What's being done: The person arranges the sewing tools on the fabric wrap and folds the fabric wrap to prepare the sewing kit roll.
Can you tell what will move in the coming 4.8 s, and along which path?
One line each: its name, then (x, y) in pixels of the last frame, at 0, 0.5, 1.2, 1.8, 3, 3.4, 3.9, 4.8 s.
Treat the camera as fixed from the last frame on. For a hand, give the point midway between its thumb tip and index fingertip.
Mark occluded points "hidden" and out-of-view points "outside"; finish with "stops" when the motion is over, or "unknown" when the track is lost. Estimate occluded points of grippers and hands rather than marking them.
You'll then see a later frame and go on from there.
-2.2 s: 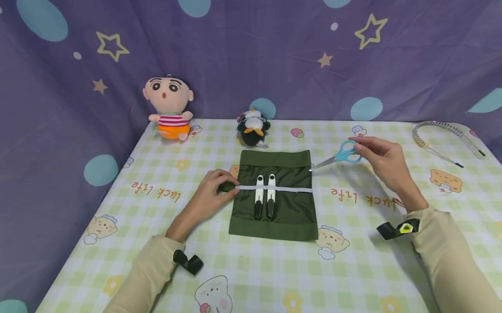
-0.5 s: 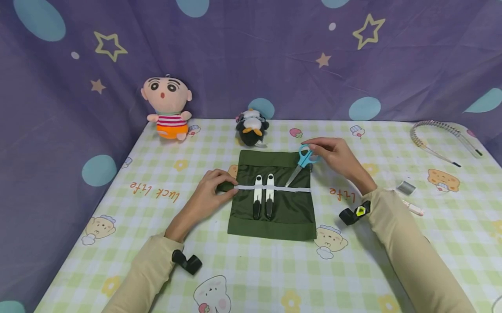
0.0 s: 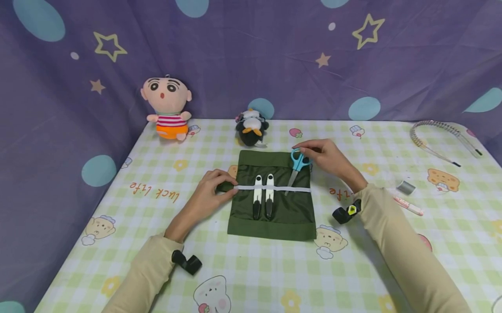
blue-handled scissors: (296, 170) (291, 174) (289, 183) (288, 189) stops
right hand: (292, 149) (285, 153) (280, 163) (277, 169) (280, 169) (284, 170) stops

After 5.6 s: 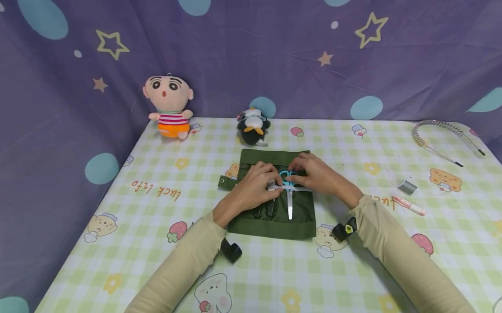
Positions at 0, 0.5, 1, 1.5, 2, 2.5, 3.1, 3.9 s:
left hand: (276, 188) (253, 183) (228, 186) (226, 186) (226, 186) (226, 186) (225, 186) (233, 186)
right hand: (282, 175) (282, 177) (283, 178) (285, 178) (285, 178) (284, 179) (297, 173) (345, 171)

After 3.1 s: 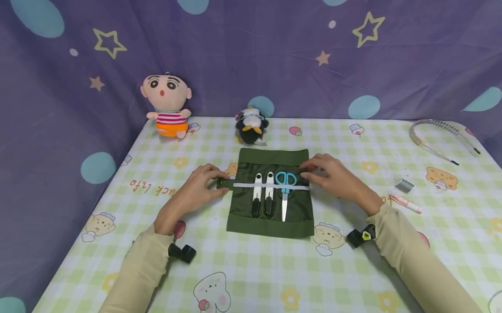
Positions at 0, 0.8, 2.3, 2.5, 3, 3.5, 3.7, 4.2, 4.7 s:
right hand: (296, 172) (343, 170) (410, 202) (411, 205) (412, 206) stops

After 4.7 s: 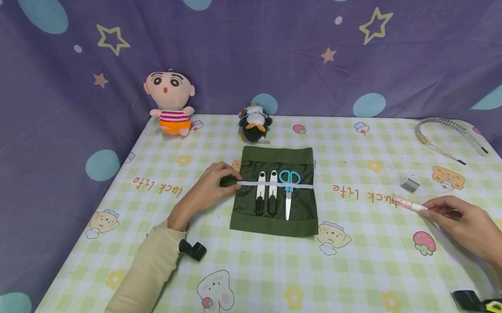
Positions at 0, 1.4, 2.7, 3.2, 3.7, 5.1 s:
pink and white marking pen: (410, 205) (373, 184) (301, 154) (280, 155) (264, 161) (248, 171)
right hand: (418, 208) (383, 184) (305, 151) (282, 150) (264, 156) (244, 161)

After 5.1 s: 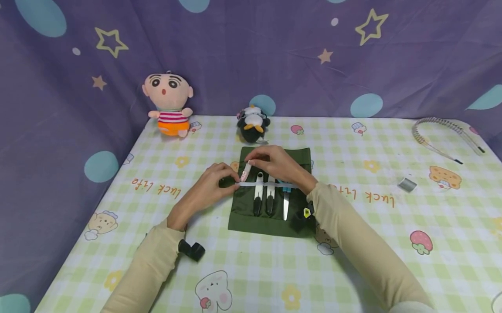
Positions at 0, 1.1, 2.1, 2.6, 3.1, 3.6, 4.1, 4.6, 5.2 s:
pink and white marking pen: (246, 171) (243, 172) (244, 174) (242, 179) stops
right hand: (242, 162) (236, 162) (236, 165) (236, 169) (235, 171) (235, 173) (234, 174) (233, 175) (246, 165)

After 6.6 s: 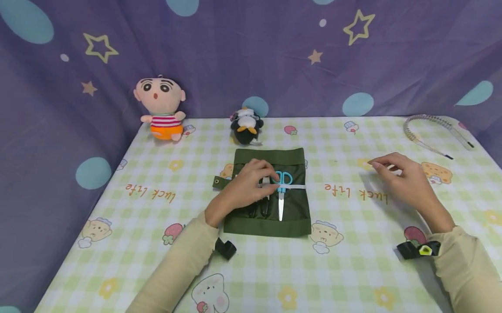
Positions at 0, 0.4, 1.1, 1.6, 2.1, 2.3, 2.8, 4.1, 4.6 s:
small clear packet of needles: (399, 181) (399, 181) (399, 181) (387, 175) (354, 176) (341, 175) (308, 174) (299, 178) (298, 178)
left hand: (272, 185) (283, 186) stops
right hand: (366, 164) (397, 170) (398, 181) (385, 176) (350, 176) (337, 174) (305, 172) (293, 174) (292, 175)

